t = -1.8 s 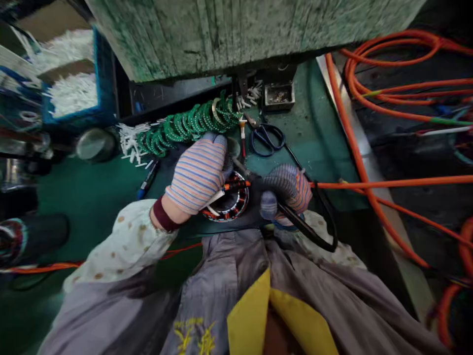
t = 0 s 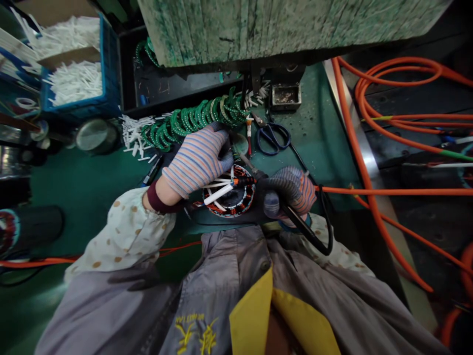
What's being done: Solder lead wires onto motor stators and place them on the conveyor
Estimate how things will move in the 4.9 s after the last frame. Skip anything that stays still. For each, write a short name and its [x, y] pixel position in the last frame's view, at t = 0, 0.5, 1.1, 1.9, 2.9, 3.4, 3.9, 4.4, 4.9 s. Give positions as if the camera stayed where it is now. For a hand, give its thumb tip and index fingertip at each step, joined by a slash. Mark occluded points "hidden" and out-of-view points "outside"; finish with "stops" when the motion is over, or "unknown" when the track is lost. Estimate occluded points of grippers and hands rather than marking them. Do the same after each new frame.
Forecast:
black soldering iron: [266, 182] [270, 176] [261, 159] hidden [265, 179] [262, 178] [262, 153] [251, 137] [265, 171]
right hand: [253, 191]/[248, 184] [267, 187]/[255, 181] [251, 171]/[242, 163] unknown

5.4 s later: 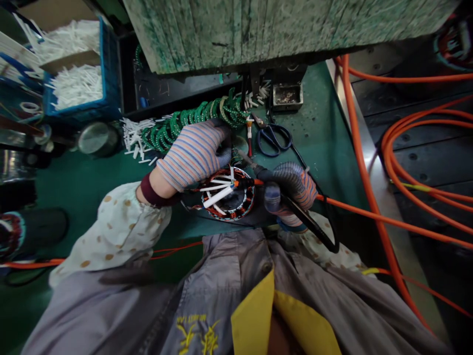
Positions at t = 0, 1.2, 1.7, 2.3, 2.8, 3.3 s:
black soldering iron: [264, 176] [312, 86] [295, 91] stops
curved green circuit board: hidden [233, 150] [236, 148] [229, 166] [232, 164] [249, 168]
blue-handled scissors: [270, 136] [270, 136] [267, 133] [255, 178] [268, 168] [264, 161]
left hand: [222, 149]/[221, 146] [226, 145]/[220, 143] [228, 152]/[222, 150] [233, 173]/[217, 168] [228, 169]/[219, 168] [156, 163]/[151, 167]
right hand: [264, 184]/[254, 178] [299, 77]/[296, 74] [268, 134]/[264, 132] [256, 181]/[253, 159] [266, 174]/[258, 162] [252, 241]/[234, 239]

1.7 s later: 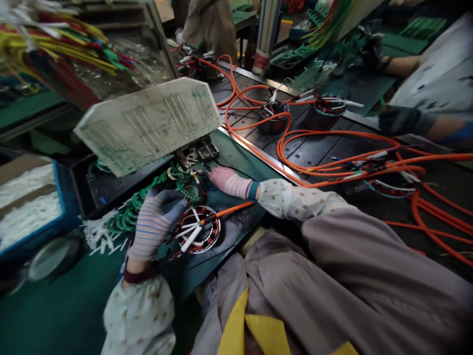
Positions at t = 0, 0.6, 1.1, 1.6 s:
curved green circuit board: [191, 195] [190, 208] [193, 206] [204, 202]
blue-handled scissors: [208, 177] [211, 206] [218, 196] [210, 193]
left hand: [185, 200]/[183, 201] [192, 209]/[183, 214] [189, 209]/[186, 214] [133, 243]/[128, 253]
right hand: [213, 177]/[211, 178] [217, 210]/[210, 197] [222, 202]/[215, 197] [233, 253]/[222, 263]

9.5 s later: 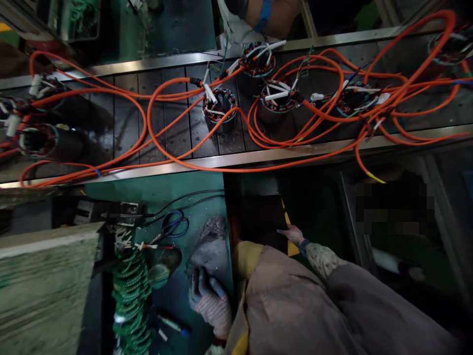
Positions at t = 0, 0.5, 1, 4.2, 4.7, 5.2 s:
motor stator with orange cable: hidden hidden hidden [173, 126] [195, 189] [226, 277]
left hand: [210, 279]/[201, 267] [210, 278]/[201, 268] [210, 277]/[202, 267] [214, 283]/[211, 270] [211, 283]/[205, 270] [184, 333]/[177, 324]

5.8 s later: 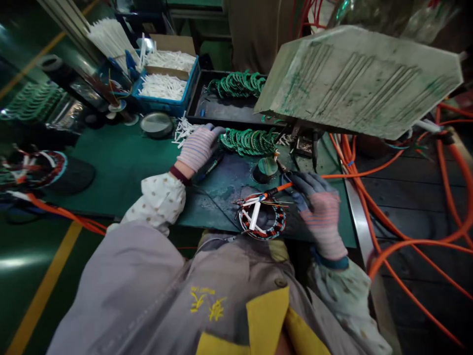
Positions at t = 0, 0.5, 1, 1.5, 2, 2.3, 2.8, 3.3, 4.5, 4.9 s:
small red-handled brush: [278, 162] [278, 162] [278, 162] [279, 181] [294, 173] [215, 149] [166, 121] [201, 127] [277, 174] [280, 175]
left hand: [212, 144]/[218, 138] [245, 145]/[255, 145] [261, 163]/[273, 162] [260, 159]/[265, 159] [248, 167]/[262, 168] [162, 130]/[158, 129] [149, 132]/[150, 130] [158, 132]/[160, 134] [259, 159]/[267, 154] [257, 208]/[252, 195]
right hand: [293, 191]/[288, 181] [281, 178]/[279, 175] [280, 170]/[280, 164] [279, 184]/[272, 177] [296, 182]/[288, 172] [227, 158]/[220, 154] [168, 126]/[174, 128] [206, 134]/[209, 135] [287, 172]/[284, 167] [287, 201]/[279, 200]

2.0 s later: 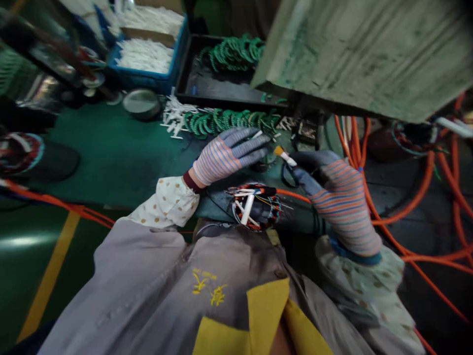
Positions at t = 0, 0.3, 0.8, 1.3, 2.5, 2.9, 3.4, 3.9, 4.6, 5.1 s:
motor stator with orange cable: [256, 206] [256, 206] [256, 206] [256, 206] [256, 206] [256, 206] [257, 209] [255, 202] [248, 200] [256, 199]
small red-handled brush: [291, 162] [203, 133] [151, 100] [186, 107] [274, 162] [277, 163] [277, 163] [277, 163] [277, 163] hidden
round metal tin lid: [140, 101] [142, 103] [131, 98] [140, 102] [147, 99] stops
left hand: [242, 154]/[257, 155] [146, 110]/[143, 110] [132, 113]/[134, 111] [142, 113]/[146, 116] [255, 145]/[263, 139] [251, 198]/[245, 185] [249, 190]/[243, 186] [269, 189]/[251, 186] [265, 173]/[258, 175] [273, 143]/[264, 149]
right hand: [293, 172]/[285, 160] [217, 144]/[211, 139] [154, 106]/[161, 109] [192, 115]/[197, 117] [285, 160]/[282, 154] [282, 191]/[275, 189] [295, 225]/[277, 214] [285, 209]/[280, 200] [254, 208]/[244, 208] [267, 161]/[260, 164]

